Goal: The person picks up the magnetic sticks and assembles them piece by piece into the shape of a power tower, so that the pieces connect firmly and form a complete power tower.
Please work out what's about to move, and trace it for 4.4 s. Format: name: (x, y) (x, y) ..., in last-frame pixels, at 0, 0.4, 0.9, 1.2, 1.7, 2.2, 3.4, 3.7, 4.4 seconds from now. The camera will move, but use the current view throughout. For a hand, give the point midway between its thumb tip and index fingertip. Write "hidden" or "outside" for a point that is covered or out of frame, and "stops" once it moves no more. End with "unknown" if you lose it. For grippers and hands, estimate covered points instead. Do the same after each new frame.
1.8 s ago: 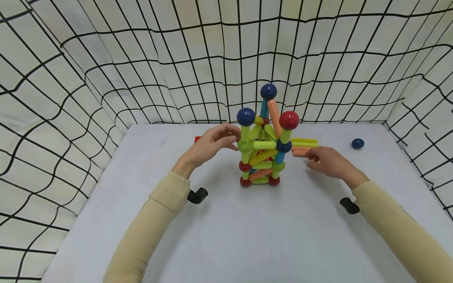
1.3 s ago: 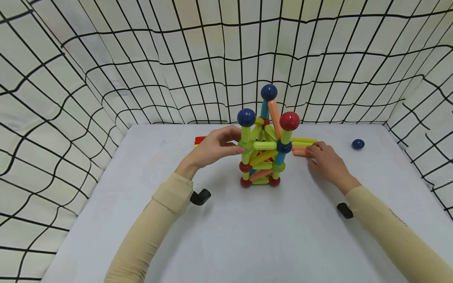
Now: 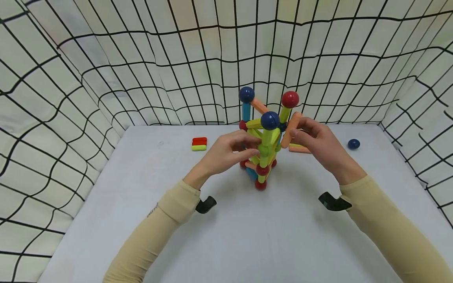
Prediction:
long orange magnetic stick: (291, 130) (282, 124) (281, 122) stops
short lime magnetic stick: (199, 148) (199, 148) (199, 148) (199, 148) (203, 147) (207, 151) (257, 108) stops
left hand: (250, 149) (254, 151) (254, 150) (248, 148) (192, 143) (198, 152) (247, 109) (244, 110) (238, 106)
right hand: (279, 129) (270, 125) (268, 123) (273, 125) (305, 140) (301, 144) (270, 114) stops

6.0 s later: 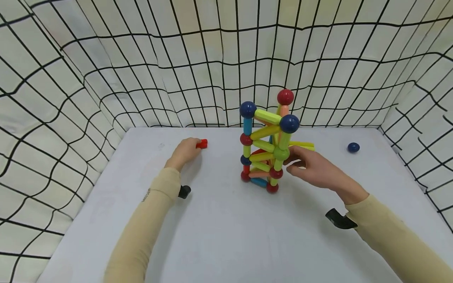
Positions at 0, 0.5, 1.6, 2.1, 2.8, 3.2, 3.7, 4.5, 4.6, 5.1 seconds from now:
magnetic stick and ball tower: (265, 149) (265, 149) (266, 148) (266, 149) (267, 148) (267, 148) (266, 148) (256, 151) stops
short red magnetic stick: (202, 145) (212, 152) (258, 104) (261, 106) stops
short red magnetic stick: (204, 141) (204, 141) (204, 141) (204, 141) (204, 141) (204, 141) (204, 141) (225, 187) (240, 201) (266, 197)
left hand: (192, 145) (201, 154) (246, 103) (249, 104) (250, 105) (224, 110) (194, 143) (219, 188) (230, 203) (259, 198)
right hand: (274, 161) (265, 158) (261, 160) (268, 154) (271, 102) (278, 133) (270, 171) (267, 147) (263, 143) (259, 145)

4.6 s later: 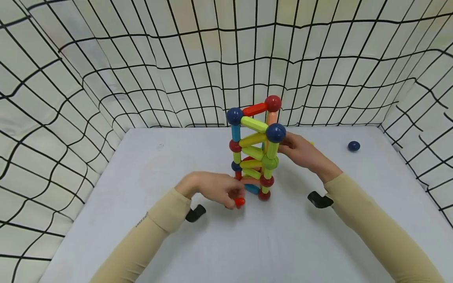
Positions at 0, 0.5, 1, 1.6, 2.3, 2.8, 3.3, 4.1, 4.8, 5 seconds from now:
short red magnetic stick: (239, 202) (265, 198) (241, 175) (251, 130) (248, 125) (249, 120) (254, 121) stops
long orange magnetic stick: (306, 153) (306, 153) (306, 153) (306, 153) (306, 153) (306, 153) (297, 151) (296, 131) (258, 77) (259, 77)
left hand: (230, 203) (259, 198) (237, 173) (241, 130) (245, 127) (245, 121) (213, 136) (230, 139) (234, 141) (235, 141)
right hand: (263, 143) (259, 145) (259, 160) (256, 162) (256, 162) (257, 163) (289, 153) (285, 133) (251, 85) (253, 85)

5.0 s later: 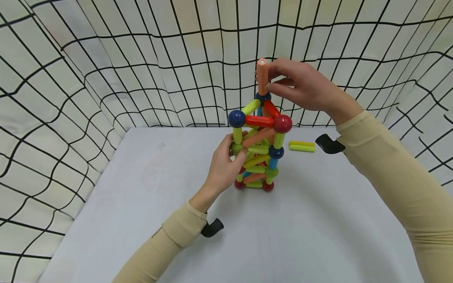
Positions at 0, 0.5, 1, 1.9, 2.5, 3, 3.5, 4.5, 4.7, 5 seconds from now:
magnetic stick and ball tower: (258, 149) (259, 149) (262, 148) (268, 147) (272, 146) (274, 146) (277, 147) (275, 149) stops
long lime magnetic stick: (302, 149) (302, 149) (301, 156) (286, 91) (289, 87) (296, 88) stops
long yellow magnetic stick: (302, 144) (302, 144) (302, 144) (302, 144) (302, 144) (302, 144) (301, 146) (314, 105) (302, 103) (294, 100)
left hand: (237, 141) (240, 143) (245, 144) (249, 143) (256, 144) (255, 141) (260, 132) (251, 104) stops
right hand: (256, 85) (287, 133) (292, 153) (275, 96) (278, 93) (297, 98) (294, 150) (304, 104) (289, 106) (283, 104)

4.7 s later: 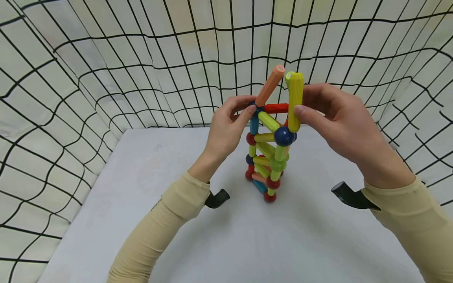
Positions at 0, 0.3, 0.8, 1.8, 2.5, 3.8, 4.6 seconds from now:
long lime magnetic stick: (289, 79) (292, 82) (296, 86) (296, 83) (276, 67) stops
left hand: (246, 105) (247, 104) (252, 97) (253, 95) (249, 101) (244, 101) unknown
right hand: (284, 105) (277, 103) (288, 95) (290, 91) (281, 136) (324, 93) unknown

